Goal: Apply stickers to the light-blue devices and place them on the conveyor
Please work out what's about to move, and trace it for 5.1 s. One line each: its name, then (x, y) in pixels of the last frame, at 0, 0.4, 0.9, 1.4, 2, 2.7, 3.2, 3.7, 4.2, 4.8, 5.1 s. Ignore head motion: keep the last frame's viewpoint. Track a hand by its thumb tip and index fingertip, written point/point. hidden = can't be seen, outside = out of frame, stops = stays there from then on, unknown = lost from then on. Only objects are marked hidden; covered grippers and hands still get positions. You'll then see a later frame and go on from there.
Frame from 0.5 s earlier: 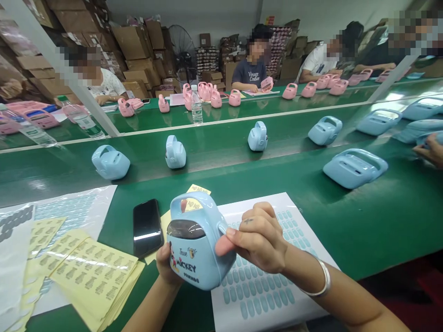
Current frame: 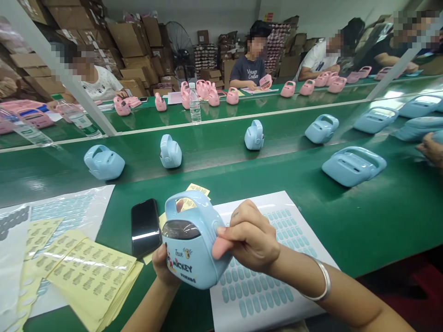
light-blue Mickey device: hidden hidden (137, 205) (132, 208) (136, 210) (138, 209) (135, 210) (135, 210) (154, 207) (181, 147) (170, 154)
light-blue Mickey device: (254, 136) (254, 136) (254, 136) (254, 136) (254, 136) (254, 136) (254, 136) (254, 136) (254, 136) (254, 136) (208, 142)
right hand: (215, 243)/(220, 238) (220, 259)/(190, 217) (189, 214)/(185, 215) (175, 218)/(175, 220) (160, 210)/(164, 209) (159, 204)/(163, 206) (178, 219)/(179, 220) (179, 217)/(175, 216) (165, 179)/(171, 182) (196, 138)/(198, 136) (233, 131)/(229, 137)

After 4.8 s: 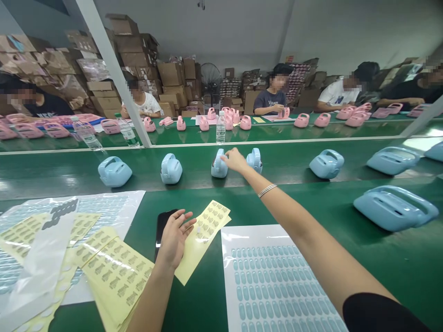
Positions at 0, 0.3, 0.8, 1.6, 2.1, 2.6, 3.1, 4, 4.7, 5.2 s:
light-blue Mickey device: (219, 165) (203, 169) stops
light-blue Mickey device: (255, 161) (252, 164) (223, 233) (172, 211) (181, 216) (180, 217) (178, 216) (179, 204) (214, 216) (227, 231)
left hand: (185, 214)/(184, 211) (190, 215)/(188, 213) (211, 248)/(209, 212) (152, 212)/(171, 207) (165, 210)/(182, 209) (164, 210)/(182, 209) (161, 211)/(180, 209) (164, 209)/(173, 199) (196, 219)/(204, 206) (206, 234)/(213, 214)
right hand: (224, 157)/(225, 155) (260, 155)/(255, 159) (215, 205)/(211, 206) (201, 242)/(204, 243) (191, 213)/(194, 213) (195, 211)/(197, 214) (195, 212)/(198, 213) (208, 246)/(203, 229) outside (267, 304)/(263, 313)

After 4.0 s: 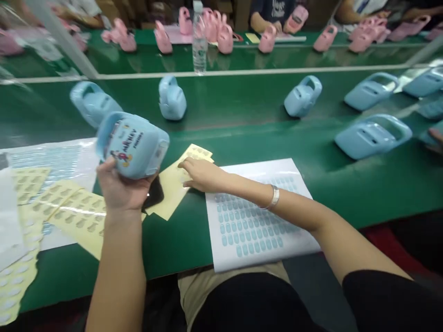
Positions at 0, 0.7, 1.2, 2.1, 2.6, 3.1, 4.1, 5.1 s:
light-blue Mickey device: (135, 146) (181, 155) (200, 171) (206, 193) (212, 210) (212, 209) (210, 166) (210, 185)
left hand: (116, 154)/(129, 142) (162, 162)/(171, 146) (178, 178)/(188, 157) unknown
right hand: (188, 190)/(181, 174) (242, 259)/(238, 249) (243, 227)/(239, 232) (248, 202)/(246, 206) unknown

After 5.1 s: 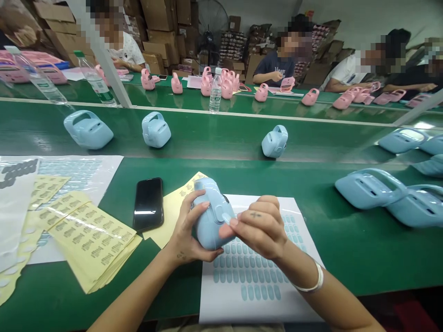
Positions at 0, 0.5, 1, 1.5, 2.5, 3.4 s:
light-blue Mickey device: (213, 218) (211, 215) (206, 214) (209, 214) (217, 139) (226, 138)
light-blue Mickey device: (274, 142) (274, 142) (274, 142) (274, 142) (274, 142) (219, 208)
left hand: (222, 249)/(211, 203) (221, 247)/(212, 206) (216, 241)/(212, 207) (218, 242)/(215, 207) (176, 190)/(178, 186) (221, 236)/(203, 192)
right hand: (225, 227)/(232, 227) (219, 221)/(225, 226) (210, 227)/(225, 206) (219, 247)/(205, 180) (211, 115)/(214, 117) (197, 193)/(203, 170)

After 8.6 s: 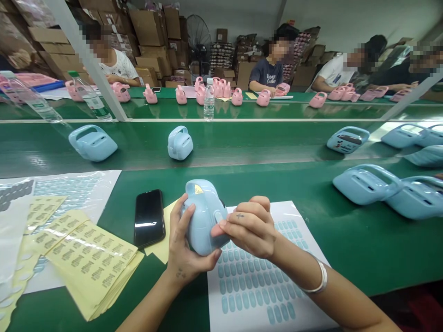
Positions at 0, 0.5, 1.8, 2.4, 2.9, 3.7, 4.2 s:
light-blue Mickey device: (205, 219) (204, 221) (161, 196) (166, 195) (165, 196) (150, 195) (148, 194)
left hand: (219, 245)/(194, 205) (221, 248)/(198, 209) (124, 201)/(149, 188) (128, 201)/(153, 185) (132, 201)/(154, 190) (107, 204)/(135, 186) (106, 204)/(134, 186)
right hand: (213, 225)/(223, 228) (213, 247)/(212, 186) (185, 217)/(190, 219) (162, 202)/(169, 201) (166, 209)/(170, 215) (182, 201)/(185, 203) (183, 204)/(185, 205)

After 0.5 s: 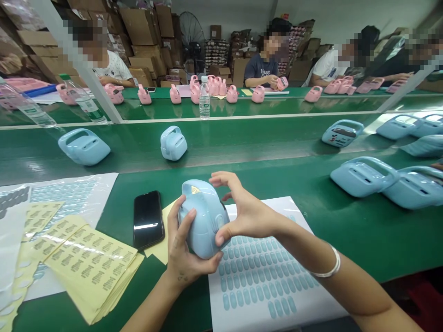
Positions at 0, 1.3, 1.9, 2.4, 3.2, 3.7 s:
light-blue Mickey device: (204, 220) (160, 197) (164, 196) (164, 197) (148, 196) (146, 196)
left hand: (220, 247)/(195, 209) (121, 204)/(146, 190) (124, 204)/(150, 187) (128, 204)/(151, 192) (103, 208)/(132, 189) (102, 208)/(131, 189)
right hand: (210, 246)/(208, 185) (183, 218)/(189, 219) (159, 203)/(166, 202) (164, 211)/(168, 217) (181, 202)/(183, 203) (181, 204)/(184, 205)

